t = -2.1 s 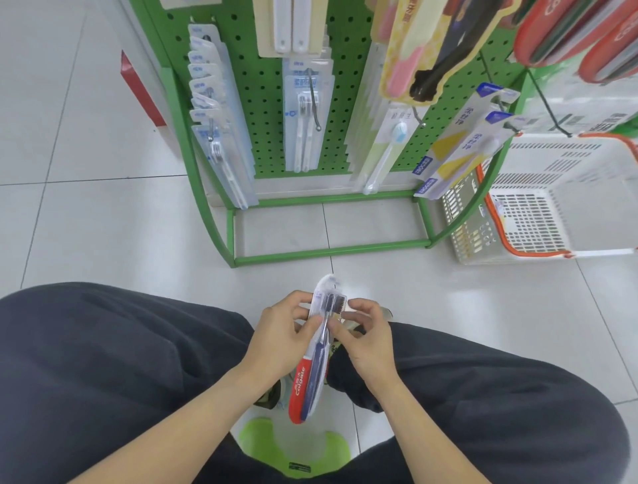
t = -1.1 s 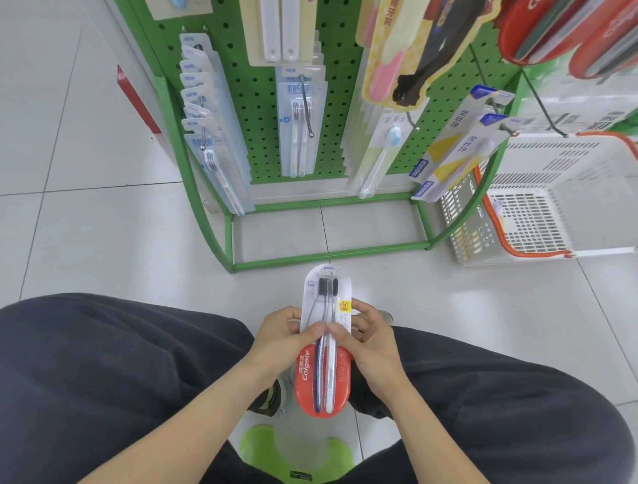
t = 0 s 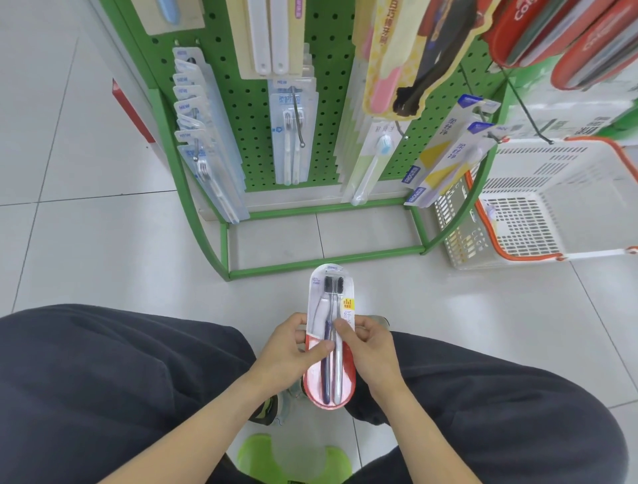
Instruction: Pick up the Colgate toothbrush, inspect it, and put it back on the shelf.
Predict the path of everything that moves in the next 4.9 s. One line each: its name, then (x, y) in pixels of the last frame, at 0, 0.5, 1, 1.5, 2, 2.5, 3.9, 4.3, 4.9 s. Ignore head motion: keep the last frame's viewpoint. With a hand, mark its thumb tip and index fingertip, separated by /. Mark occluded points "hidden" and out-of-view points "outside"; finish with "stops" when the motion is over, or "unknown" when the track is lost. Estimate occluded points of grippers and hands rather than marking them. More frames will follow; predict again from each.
Colgate twin pack with navy and white toothbrushes: (330, 336) (336, 319) (333, 305) (332, 303) (315, 313) (329, 318) (334, 333) (309, 327) (310, 321)
left hand: (333, 341)/(323, 320) (332, 342)/(330, 335) (334, 352)/(326, 326) (330, 353)/(310, 309) (331, 325)/(330, 322) (330, 348)/(335, 325) (322, 330)/(330, 341) (300, 310)/(299, 306) (317, 327)/(302, 310)
right hand: (337, 322)/(338, 322) (338, 321)/(341, 313) (325, 336)/(337, 314) (330, 346)/(333, 317) (332, 321)/(317, 313) (333, 329)/(354, 310) (321, 346)/(334, 319) (318, 359)/(321, 330) (313, 344)/(322, 319)

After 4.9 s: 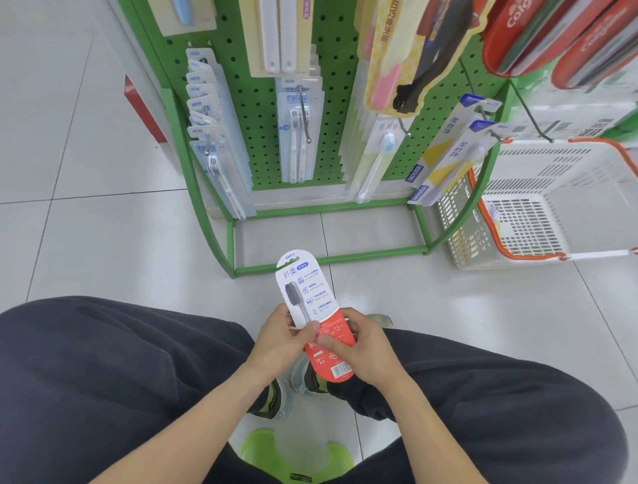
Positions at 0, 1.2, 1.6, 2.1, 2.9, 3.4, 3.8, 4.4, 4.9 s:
Colgate twin pack with navy and white toothbrushes: (314, 315) (496, 115) outside (570, 1) outside outside outside outside (518, 18)
left hand: (321, 321)/(306, 305) (569, 113)/outside outside outside outside outside outside unknown
right hand: (317, 337)/(326, 313) (599, 80)/outside outside outside outside outside outside outside unknown

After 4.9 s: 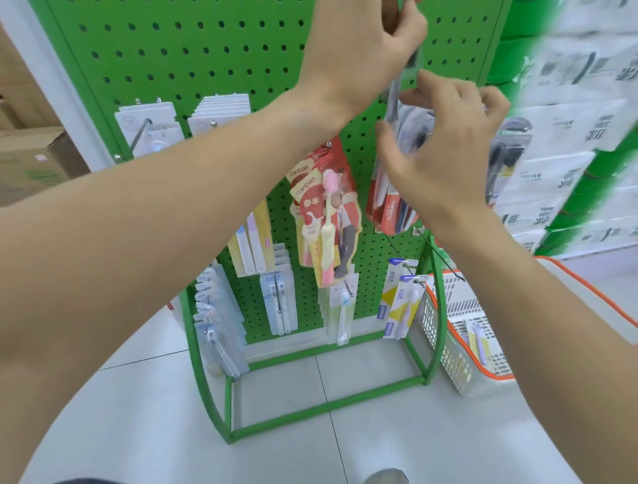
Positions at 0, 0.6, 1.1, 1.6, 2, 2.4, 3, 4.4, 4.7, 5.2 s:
Colgate twin pack with green and white toothbrushes: (396, 95) (381, 328) (326, 482) outside outside outside outside outside outside outside
left hand: (401, 5)/(393, 32) (403, 255)/(408, 246) (305, 409)/(316, 403) (314, 472)/outside (313, 482)/(317, 478) outside/(306, 467) outside/(316, 473) outside/(317, 480) outside (320, 481)/outside
right hand: (388, 114)/(416, 80) (401, 317)/(404, 298) (337, 430)/(353, 406) (337, 469)/(327, 477) (341, 473)/outside (339, 476)/(336, 463) outside/(339, 467) outside/(336, 480) (330, 480)/outside (326, 481)/(329, 470)

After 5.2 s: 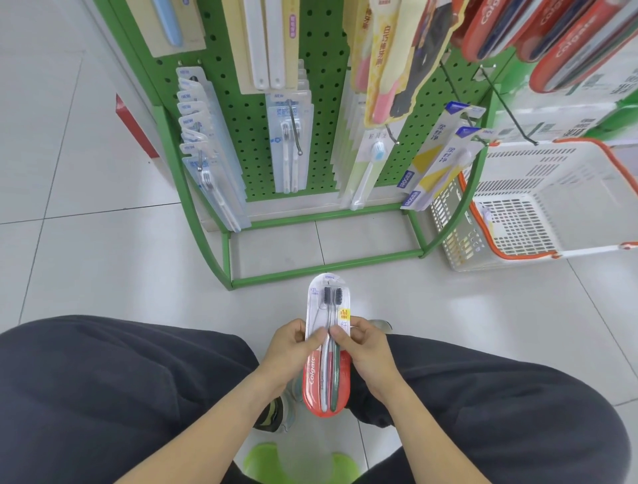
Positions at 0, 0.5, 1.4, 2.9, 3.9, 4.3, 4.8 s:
Colgate twin pack with green and white toothbrushes: (327, 345) (340, 330) (330, 298) (326, 336) (312, 372) (321, 362) (379, 262)
left hand: (325, 328)/(320, 336) (332, 344)/(328, 343) (331, 346)/(320, 319) (324, 325)/(326, 319) (316, 313)/(322, 316) (319, 308)/(312, 306) (395, 266)/(406, 246)
right hand: (332, 329)/(333, 321) (339, 329)/(343, 318) (334, 333)/(333, 312) (338, 326)/(335, 329) (317, 352)/(315, 335) (318, 346)/(327, 330) (399, 251)/(385, 240)

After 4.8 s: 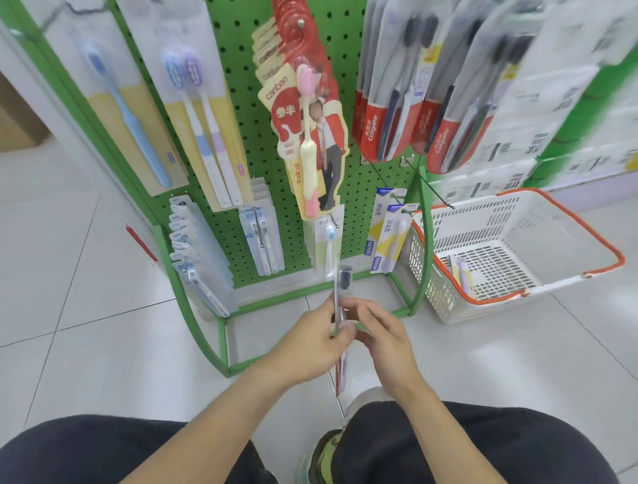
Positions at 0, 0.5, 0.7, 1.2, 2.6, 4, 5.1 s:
Colgate twin pack with green and white toothbrushes: (340, 324) (398, 183) (407, 125) (421, 107) (391, 77) (368, 145) (368, 145)
Colgate twin pack with green and white toothbrushes: (477, 95) (477, 95) (477, 95) (477, 95) (477, 92) (322, 442) (331, 447)
left hand: (352, 325)/(361, 307) (392, 189)/(401, 178) (404, 119)/(393, 94) (413, 96)/(408, 67) (423, 12)/outside (293, 377)/(298, 378) (310, 397)/(310, 380)
right hand: (355, 312)/(342, 304) (396, 196)/(419, 158) (418, 130)/(433, 96) (428, 106)/(446, 66) (460, 77)/(549, 17) (317, 404)/(325, 370) (329, 413)/(327, 387)

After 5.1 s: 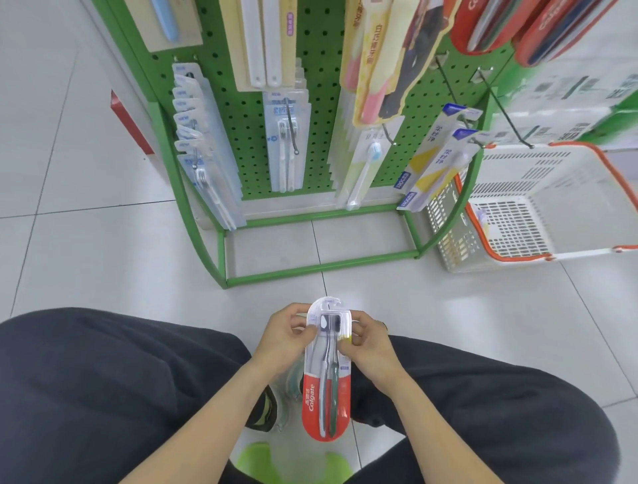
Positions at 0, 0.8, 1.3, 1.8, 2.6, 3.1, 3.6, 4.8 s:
Colgate twin pack with green and white toothbrushes: (327, 369) (330, 357) (331, 347) (326, 326) (338, 292) (316, 298) (325, 311) (321, 370)
left hand: (317, 326)/(319, 310) (321, 331)/(324, 334) (326, 346)/(325, 333) (313, 328)/(314, 320) (329, 336)/(319, 318) (336, 344)/(331, 307) (333, 346)/(327, 318) (315, 323)/(306, 303)
right hand: (333, 343)/(335, 319) (341, 329)/(346, 318) (342, 332)/(349, 321) (326, 334)/(332, 325) (343, 320)/(339, 301) (332, 324)/(323, 310) (333, 330)/(346, 325) (322, 349)/(326, 340)

